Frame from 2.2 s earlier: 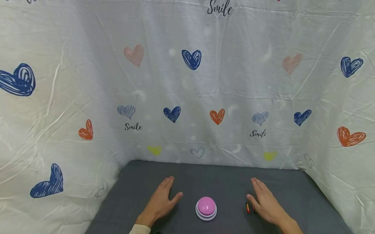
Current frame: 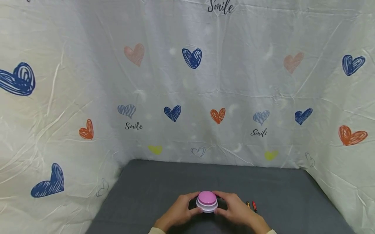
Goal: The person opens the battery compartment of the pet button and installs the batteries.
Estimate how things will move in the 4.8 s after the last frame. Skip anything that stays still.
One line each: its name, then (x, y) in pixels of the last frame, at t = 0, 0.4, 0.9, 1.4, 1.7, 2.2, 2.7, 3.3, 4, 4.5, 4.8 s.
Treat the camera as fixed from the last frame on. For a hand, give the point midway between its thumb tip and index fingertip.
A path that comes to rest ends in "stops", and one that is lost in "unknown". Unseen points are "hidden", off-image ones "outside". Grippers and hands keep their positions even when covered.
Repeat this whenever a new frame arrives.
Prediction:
pink and white pet button: (207, 201) (207, 195) (206, 189) (206, 189) (206, 191) (208, 197) (209, 206) (209, 208) stops
white battery cover: hidden hidden hidden hidden hidden (208, 191) (209, 200) stops
left hand: (191, 199) (190, 192) (189, 187) (187, 184) (188, 184) (189, 190) (190, 200) (191, 203) stops
right hand: (200, 199) (200, 192) (203, 185) (203, 185) (203, 186) (204, 189) (205, 199) (205, 201) (196, 200) stops

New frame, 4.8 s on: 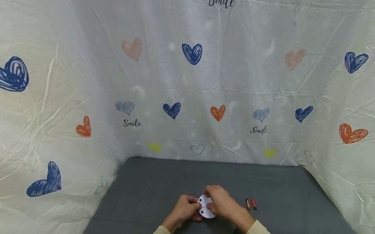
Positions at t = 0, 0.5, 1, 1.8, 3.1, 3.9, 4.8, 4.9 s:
red and black battery: (248, 205) (248, 205) (248, 205) (248, 205) (248, 205) (247, 205) (242, 202) (240, 201)
white battery cover: (207, 200) (207, 201) (206, 200) (222, 191) (263, 206) hidden hidden hidden
right hand: (195, 198) (195, 199) (193, 198) (209, 185) (249, 200) (236, 199) (228, 201) (226, 199)

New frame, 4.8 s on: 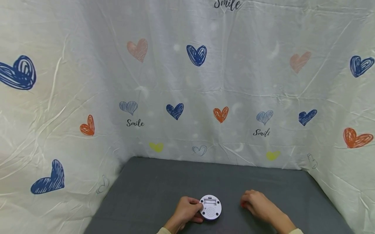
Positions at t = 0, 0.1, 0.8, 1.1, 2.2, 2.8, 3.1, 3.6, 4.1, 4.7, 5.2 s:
red and black battery: (244, 204) (242, 203) (223, 194) (216, 197) (209, 200) stops
right hand: (229, 203) (228, 201) (210, 193) (204, 195) (198, 199) (199, 196) (205, 193) (203, 196) (203, 197) (204, 197) (206, 193)

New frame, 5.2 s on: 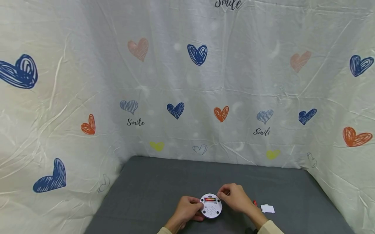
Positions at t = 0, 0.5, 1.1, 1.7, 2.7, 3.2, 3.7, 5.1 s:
red and black battery: (255, 203) (255, 203) (255, 203) (256, 207) (245, 202) (229, 198) (212, 198) hidden
right hand: (206, 192) (220, 187) (234, 193) (241, 203) (231, 201) (215, 196) (200, 196) (195, 199)

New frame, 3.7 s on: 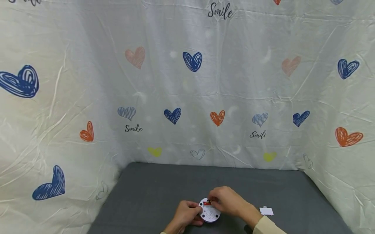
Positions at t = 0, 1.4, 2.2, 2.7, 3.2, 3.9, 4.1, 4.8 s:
right hand: (199, 200) (194, 203) (195, 200) (196, 201) (196, 203) (203, 198) (215, 193) (246, 204)

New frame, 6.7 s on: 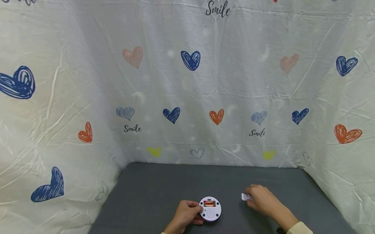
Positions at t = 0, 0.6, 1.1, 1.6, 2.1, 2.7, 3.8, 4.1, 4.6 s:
white battery cover: (246, 197) (219, 190) (209, 197) (209, 202) stops
right hand: (233, 195) (208, 188) (199, 195) (197, 200) (197, 200) (200, 192) (202, 196) (208, 198) (205, 207)

